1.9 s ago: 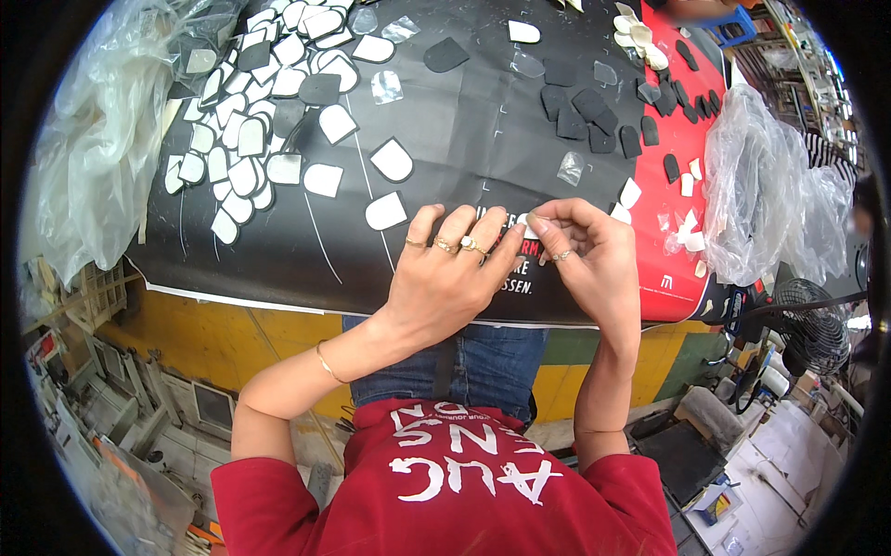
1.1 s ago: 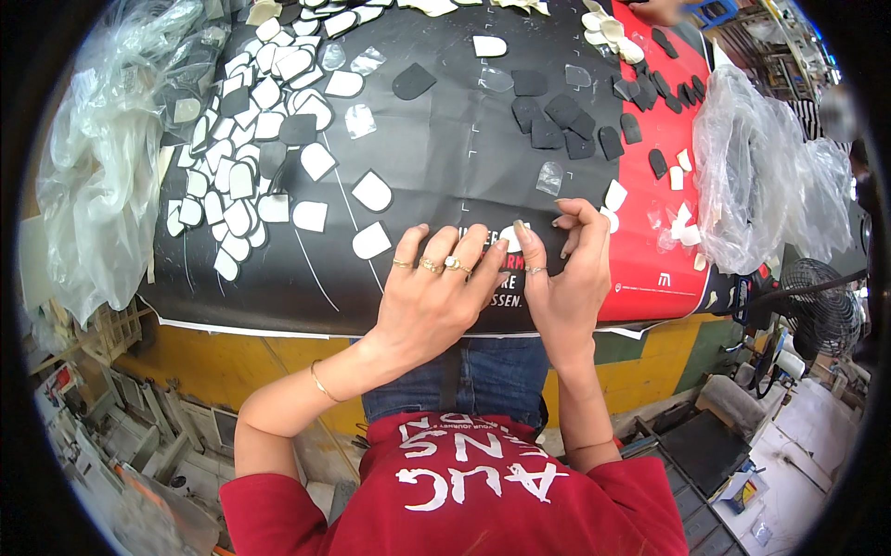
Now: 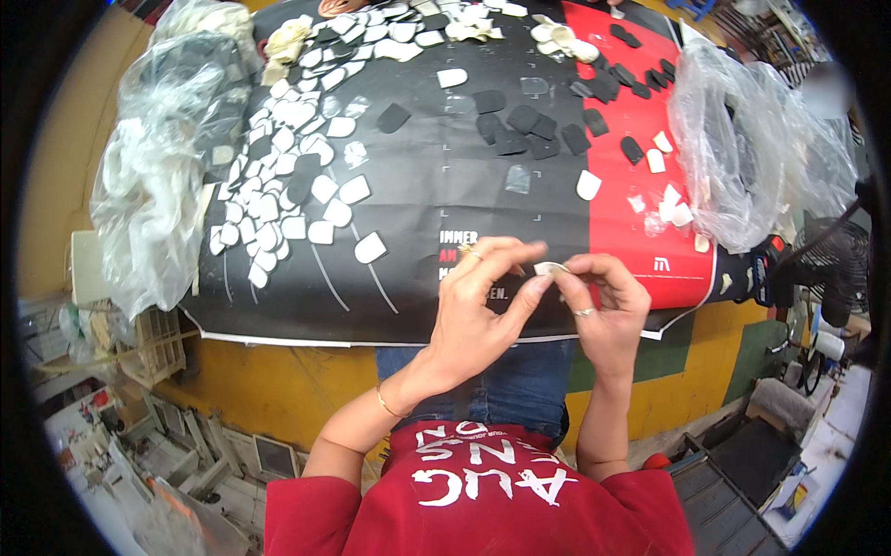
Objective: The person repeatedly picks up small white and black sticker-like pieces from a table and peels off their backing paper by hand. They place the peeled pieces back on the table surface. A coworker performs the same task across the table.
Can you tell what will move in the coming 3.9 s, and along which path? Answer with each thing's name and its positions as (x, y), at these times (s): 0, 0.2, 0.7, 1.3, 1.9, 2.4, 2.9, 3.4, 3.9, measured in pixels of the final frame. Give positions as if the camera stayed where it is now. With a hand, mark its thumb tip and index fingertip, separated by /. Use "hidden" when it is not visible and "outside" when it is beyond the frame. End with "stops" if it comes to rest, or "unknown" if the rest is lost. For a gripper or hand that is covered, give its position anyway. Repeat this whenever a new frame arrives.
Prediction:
white arch-shaped sticker: (551, 268) (551, 280) (547, 280) (538, 259) (538, 258) (538, 258) (502, 233) (536, 249) (545, 269)
white arch-shaped sticker: hidden hidden hidden hidden hidden hidden (603, 222) (616, 188) (616, 188)
left hand: (539, 284)/(536, 254) (532, 297)/(537, 283) (521, 294)/(526, 280) (521, 287)/(530, 262) (522, 289)/(531, 264) (521, 286)/(530, 264) (480, 245)/(482, 235) (513, 262)/(513, 249) (515, 294)/(537, 273)
right hand: (557, 274)/(564, 268) (562, 281)/(565, 268) (550, 279)/(561, 261) (542, 289)/(547, 273) (540, 285)/(546, 272) (541, 282)/(546, 271) (608, 243)/(612, 239) (524, 270)/(539, 244) (553, 282)/(558, 272)

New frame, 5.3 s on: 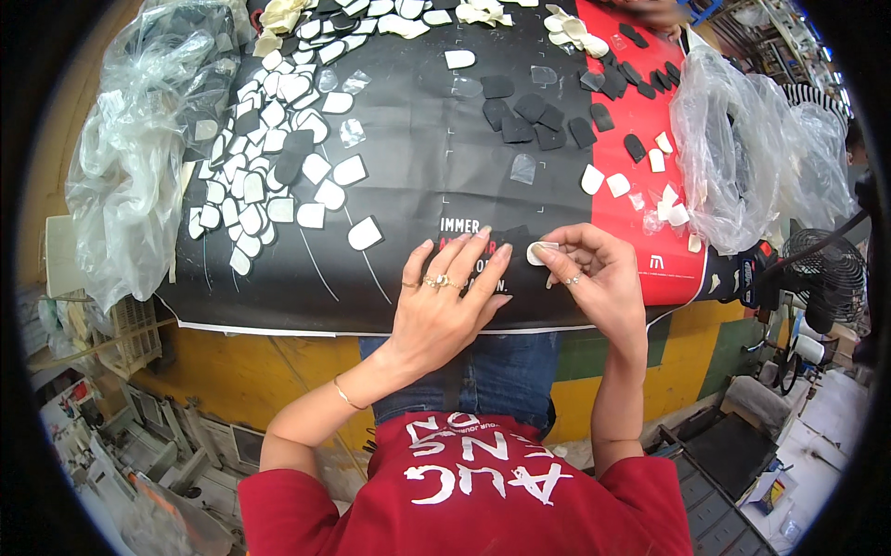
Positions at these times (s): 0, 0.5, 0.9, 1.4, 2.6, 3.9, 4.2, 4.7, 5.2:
white arch-shaped sticker: (539, 253) (516, 246) (516, 246) (512, 247) (510, 249) hidden hidden hidden hidden
white arch-shaped sticker: (592, 179) (592, 179) (592, 179) (592, 179) (592, 179) hidden (578, 207) (593, 200) (544, 219)
left hand: (495, 297)/(505, 250) (494, 293)/(493, 250) (492, 295)/(497, 250) (492, 294)/(494, 251) (484, 296)/(492, 249) (465, 219)/(463, 183) (560, 215)/(559, 191) (584, 200)/(582, 191) (503, 167)/(519, 132)
right hand: (542, 253)/(542, 241) (519, 240)/(521, 239) (521, 241)/(524, 240) (518, 240)/(522, 237) (517, 240)/(532, 244) (566, 176)/(584, 146) (621, 232)/(629, 224) (601, 249)/(601, 233) (555, 213)/(549, 212)

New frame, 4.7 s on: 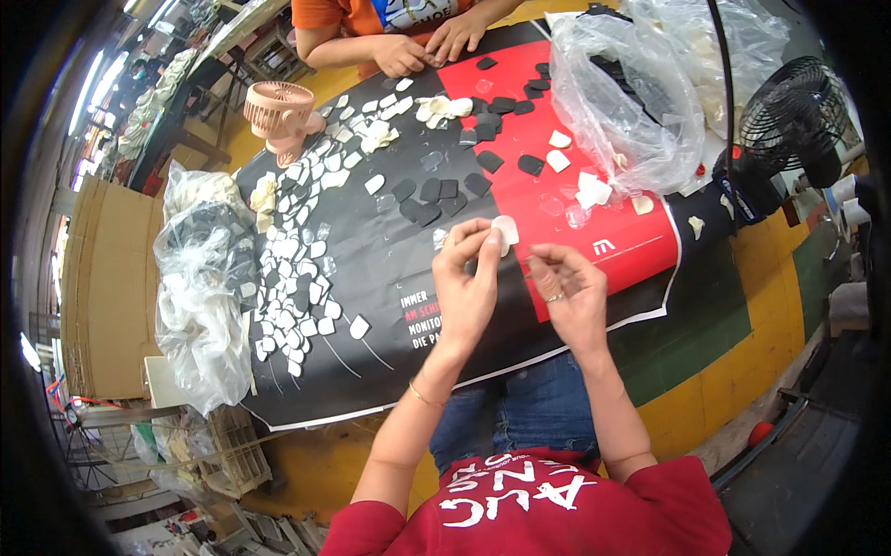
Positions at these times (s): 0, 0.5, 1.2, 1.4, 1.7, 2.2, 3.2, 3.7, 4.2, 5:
white arch-shaped sticker: (505, 231) (479, 266) (495, 237) (498, 246) (495, 277) (481, 297) (489, 299) (478, 299) (470, 301) (319, 283)
black arch-shaped piece: hidden (430, 212) (425, 238) (445, 292) (456, 292) (465, 304) (468, 303) (474, 302) (469, 303) hidden
left hand: (496, 236)/(500, 229) (433, 244)/(429, 214) (415, 241)/(410, 232) (437, 297)/(426, 279) (439, 312)/(434, 292) (465, 320)/(453, 311) (465, 328)/(454, 311) (466, 331)/(458, 305) (460, 337)/(459, 308) (347, 306)/(322, 283)
right hand: (529, 266)/(532, 252) (485, 258)/(487, 258) (496, 237)/(497, 234) (501, 247)/(499, 239) (494, 276)/(493, 265) (480, 293)/(479, 284) (488, 296)/(490, 285) (482, 300)/(483, 278) (476, 296)/(479, 258) (526, 274)/(522, 265)

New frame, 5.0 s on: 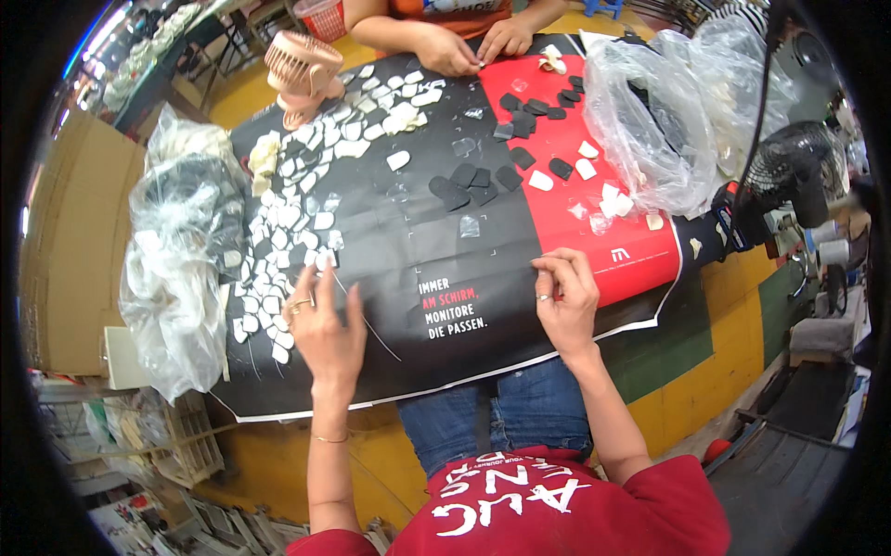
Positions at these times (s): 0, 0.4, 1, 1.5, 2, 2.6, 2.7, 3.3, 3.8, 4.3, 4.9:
white arch-shaped sticker: (542, 181) (542, 181) (542, 181) (528, 268) (533, 304) (540, 305) (544, 307) (547, 305) (547, 296) (544, 283) (535, 263)
black arch-shaped piece: (483, 195) (471, 220) (453, 258) stops
black arch-shaped piece: (561, 168) (561, 168) (561, 169) (550, 204) stops
left hand: (350, 288)/(326, 259) (513, 181)/(506, 168) (478, 290)/(448, 253) (515, 308)/(507, 282) (524, 318)/(526, 305) (523, 319)/(524, 304) (527, 324)/(529, 307) (531, 322)/(530, 307) (533, 317)/(532, 302) (532, 306)/(530, 293) (524, 292)/(525, 276)
right hand: (541, 273)/(539, 263) (527, 281)/(526, 274) (539, 206)/(544, 191) (539, 267)/(524, 267) (550, 317)/(534, 302) (547, 328)/(550, 310) (546, 330)/(550, 317) (549, 328)/(552, 317) (550, 319)/(550, 311) (547, 305)/(548, 300) (540, 286)/(541, 282)

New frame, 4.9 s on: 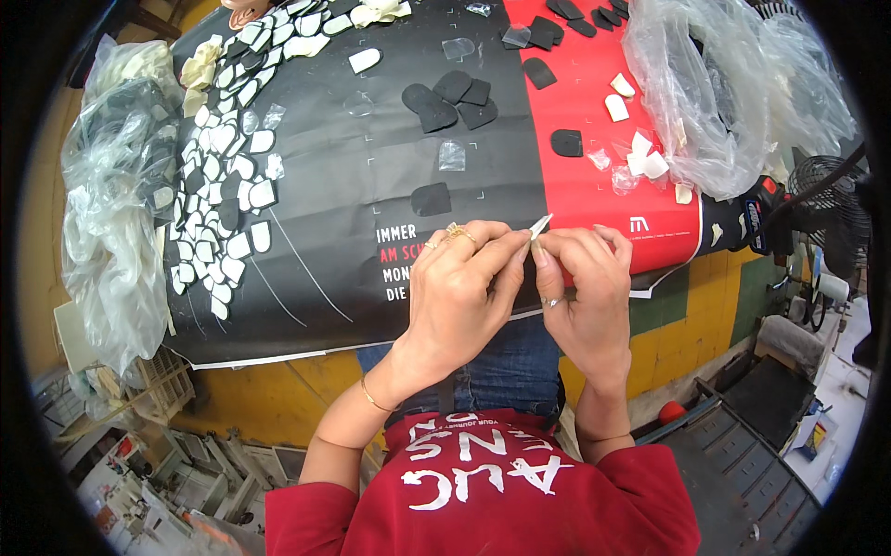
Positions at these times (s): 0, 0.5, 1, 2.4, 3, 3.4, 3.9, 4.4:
white arch-shaped sticker: (539, 227) (533, 213) (531, 220) (430, 256) (420, 203) stops
left hand: (515, 254)/(520, 234) (507, 246)/(512, 226) (511, 250)/(513, 232) (453, 280)/(440, 261) (438, 250)/(424, 224) (437, 250)/(424, 221) (440, 251)/(430, 212) (433, 247)/(429, 213)
right hand: (537, 251)/(539, 243) (531, 244)/(537, 236) (533, 249)/(538, 243) (469, 259)/(467, 236) (458, 203)/(463, 199) (459, 201)/(464, 196) (452, 200)/(472, 151) (460, 192)/(479, 150)

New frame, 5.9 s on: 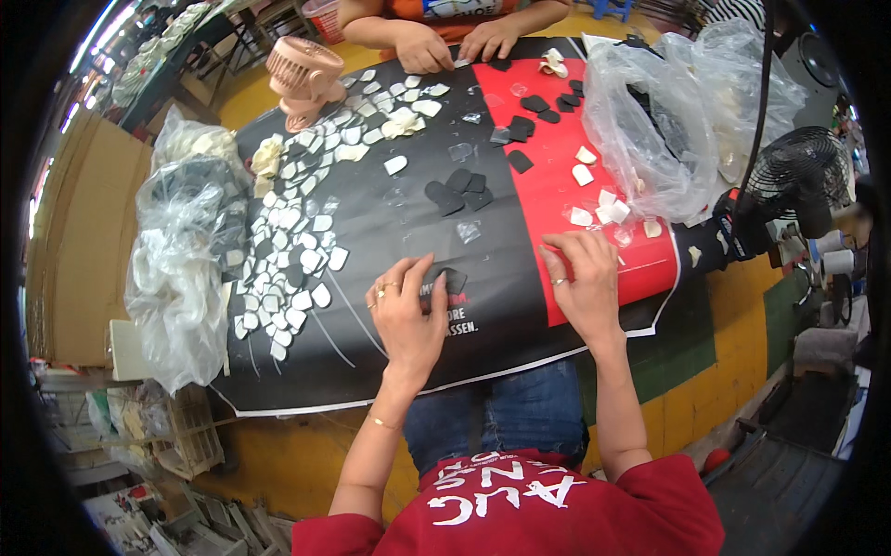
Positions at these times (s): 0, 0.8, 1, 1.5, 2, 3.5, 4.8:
white arch-shaped sticker: (581, 217) (587, 216) (577, 236) (510, 293) (497, 313) (485, 297) (467, 300)
left hand: (441, 279)/(431, 262) (457, 298)/(448, 279) (488, 314)/(483, 294) (502, 311)/(500, 300) (473, 332)/(481, 319) (471, 302)/(475, 290) (461, 309)/(458, 302)
right hand: (546, 251)/(550, 240) (588, 222)/(592, 217) (588, 241)/(579, 240) (523, 299)/(520, 294) (514, 303)/(496, 327) (512, 302)/(513, 296) (479, 311)/(478, 272)

